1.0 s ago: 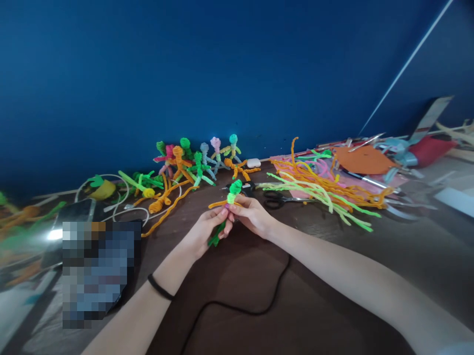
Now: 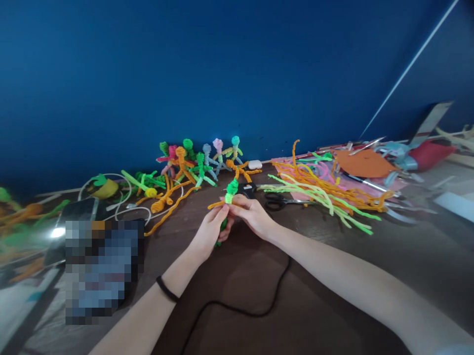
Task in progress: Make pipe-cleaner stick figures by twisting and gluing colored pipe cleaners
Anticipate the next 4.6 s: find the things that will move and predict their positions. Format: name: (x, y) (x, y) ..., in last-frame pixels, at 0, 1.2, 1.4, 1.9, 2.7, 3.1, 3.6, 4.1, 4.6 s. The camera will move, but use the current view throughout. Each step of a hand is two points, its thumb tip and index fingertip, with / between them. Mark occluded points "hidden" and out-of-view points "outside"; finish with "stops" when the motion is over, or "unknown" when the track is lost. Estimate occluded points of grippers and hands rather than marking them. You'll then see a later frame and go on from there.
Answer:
green-headed pipe-cleaner figure with orange arms: (227, 208) (201, 209) (193, 210) (177, 207) (170, 204) (180, 204) (196, 200) (210, 198) (208, 204)
long orange pipe cleaner: (171, 211) (171, 211) (171, 211) (167, 211) (226, 200) (255, 233) (247, 228) (248, 232) (240, 218)
left hand: (231, 206)/(231, 217) (204, 201)/(210, 209) (196, 200)/(202, 208) (179, 203)/(189, 212) (171, 200)/(183, 210) (180, 199)/(192, 206) (196, 196)/(196, 196) (208, 194)/(209, 191) (212, 195)/(212, 197)
right hand: (229, 208)/(226, 210) (219, 206)/(219, 207) (216, 207)/(218, 213) (191, 197)/(186, 199) (236, 202)/(236, 204) (237, 219)/(237, 218) (211, 202)/(214, 204) (213, 194)/(217, 188) (210, 202)/(217, 194)

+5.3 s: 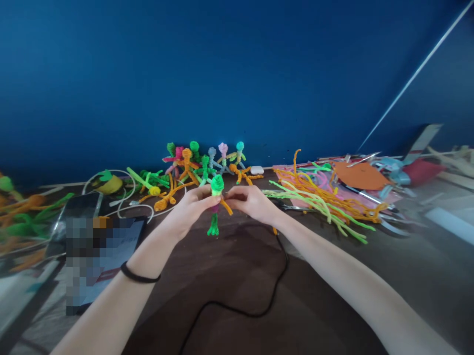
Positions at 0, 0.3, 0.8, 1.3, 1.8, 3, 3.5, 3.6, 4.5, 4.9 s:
green-headed pipe-cleaner figure with orange arms: (216, 204) (219, 209) (219, 207) (222, 209) (223, 212) (209, 203) (211, 211) (210, 211) (208, 211) (207, 208)
long orange pipe cleaner: (256, 213) (238, 199) (238, 199) (241, 197) (241, 199) (222, 198) (235, 202) (235, 201) (234, 203) (217, 206)
left hand: (221, 199)/(221, 194) (225, 206)/(225, 207) (225, 203)/(223, 208) (227, 203)/(226, 208) (229, 206)/(228, 212) (213, 194)/(211, 198) (216, 200)/(215, 204) (217, 202)/(216, 206) (217, 208)/(208, 214) (212, 200)/(207, 208)
right hand: (225, 203)/(226, 205) (228, 202)/(227, 205) (229, 201)/(229, 205) (232, 200)/(231, 203) (231, 203)/(232, 206) (224, 213)/(210, 201) (226, 206)/(224, 206) (228, 205)/(226, 205) (228, 202)/(226, 207) (218, 211)/(218, 217)

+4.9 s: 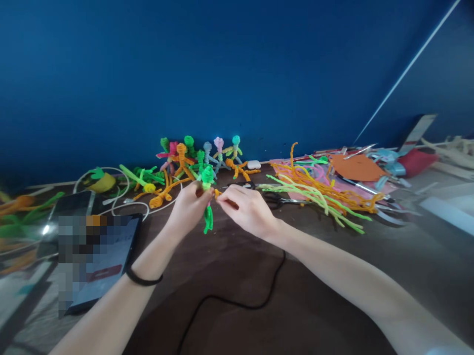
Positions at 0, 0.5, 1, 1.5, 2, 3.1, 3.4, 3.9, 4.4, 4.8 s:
long orange pipe cleaner: (219, 195) (226, 196) (237, 188) (231, 192) (223, 198) (236, 183) (236, 183) (234, 189) (223, 202) (235, 200)
left hand: (214, 190)/(209, 198) (212, 183)/(211, 188) (221, 193)/(216, 198) (212, 188)/(202, 198) (214, 183)/(212, 189) (218, 189)/(212, 198) (222, 192)/(213, 204) (222, 193)/(214, 201) (216, 187)/(213, 193) (225, 200)/(224, 201)
right hand: (221, 200)/(221, 207) (222, 201)/(221, 200) (230, 189)/(228, 191) (225, 192)/(223, 196) (224, 202)/(217, 203) (235, 183)/(233, 187) (236, 182)/(233, 187) (229, 190)/(228, 195) (225, 207)/(222, 210) (233, 199)/(230, 203)

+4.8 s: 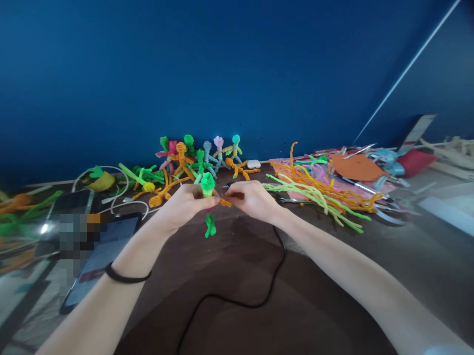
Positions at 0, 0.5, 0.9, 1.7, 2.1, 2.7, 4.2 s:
green-headed pipe-cleaner figure with orange arms: (209, 203) (203, 200) (199, 196) (207, 203) (203, 201) (204, 202) (201, 194)
long orange pipe cleaner: (231, 199) (234, 190) (219, 199) (235, 191) (235, 189) (235, 186) (237, 213)
left hand: (221, 199)/(219, 201) (215, 196)/(211, 203) (211, 187)/(205, 200) (219, 198)/(218, 201) (214, 196)/(211, 203) (221, 198)/(218, 200) (215, 188)/(215, 195)
right hand: (229, 198)/(226, 202) (227, 192)/(225, 197) (220, 205)/(219, 208) (232, 194)/(229, 196) (232, 190)/(228, 194) (233, 188)/(229, 192) (215, 205)/(227, 210)

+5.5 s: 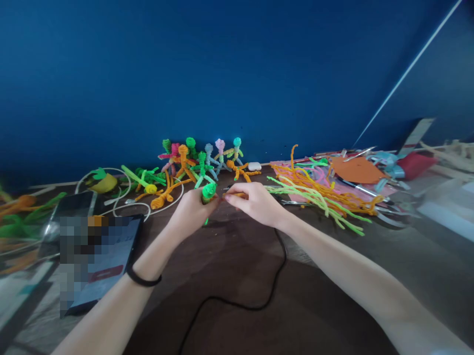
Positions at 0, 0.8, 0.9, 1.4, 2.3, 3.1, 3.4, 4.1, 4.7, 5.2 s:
green-headed pipe-cleaner figure with orange arms: (208, 201) (208, 203) (208, 204) (211, 208) (208, 197) (213, 202) (213, 205) (209, 198) (210, 199) (214, 209)
long orange pipe cleaner: (236, 195) (234, 205) (234, 206) (235, 197) (238, 209) (235, 203) (234, 192) (230, 198) (237, 201) (235, 199)
left hand: (221, 199)/(218, 205) (225, 200)/(222, 205) (226, 204)/(223, 208) (227, 208)/(226, 212) (223, 190)/(221, 194) (226, 198)/(223, 200) (228, 203)/(224, 204) (220, 190)/(217, 198) (224, 192)/(220, 194) unknown
right hand: (227, 197)/(227, 205) (229, 208)/(229, 217) (231, 206)/(228, 213) (234, 198)/(228, 204) (226, 206)/(225, 211) (230, 201)/(231, 208) (233, 195)/(232, 198) (225, 202)/(221, 202) (228, 201)/(228, 204) (232, 200)/(227, 201)

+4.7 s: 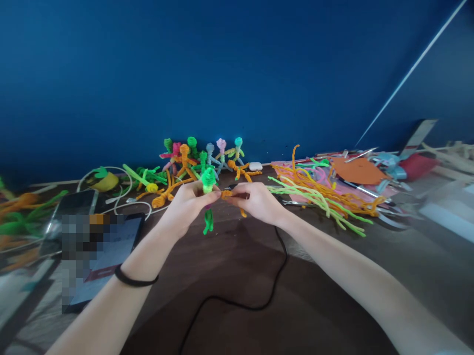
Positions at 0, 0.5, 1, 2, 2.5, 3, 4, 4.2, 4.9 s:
green-headed pipe-cleaner figure with orange arms: (209, 198) (213, 209) (215, 199) (214, 206) (209, 199) (210, 197) (216, 213) (215, 214) (210, 202)
long orange pipe cleaner: (236, 201) (234, 199) (238, 194) (233, 199) (223, 195) (224, 189) (233, 207) (233, 209) (221, 197)
right hand: (227, 200)/(227, 204) (231, 200)/(226, 201) (236, 196)/(232, 198) (233, 199)/(232, 202) (225, 196)/(221, 198) (225, 198)/(220, 197) (228, 206)/(224, 208) (230, 206)/(226, 206) (224, 200)/(222, 205)

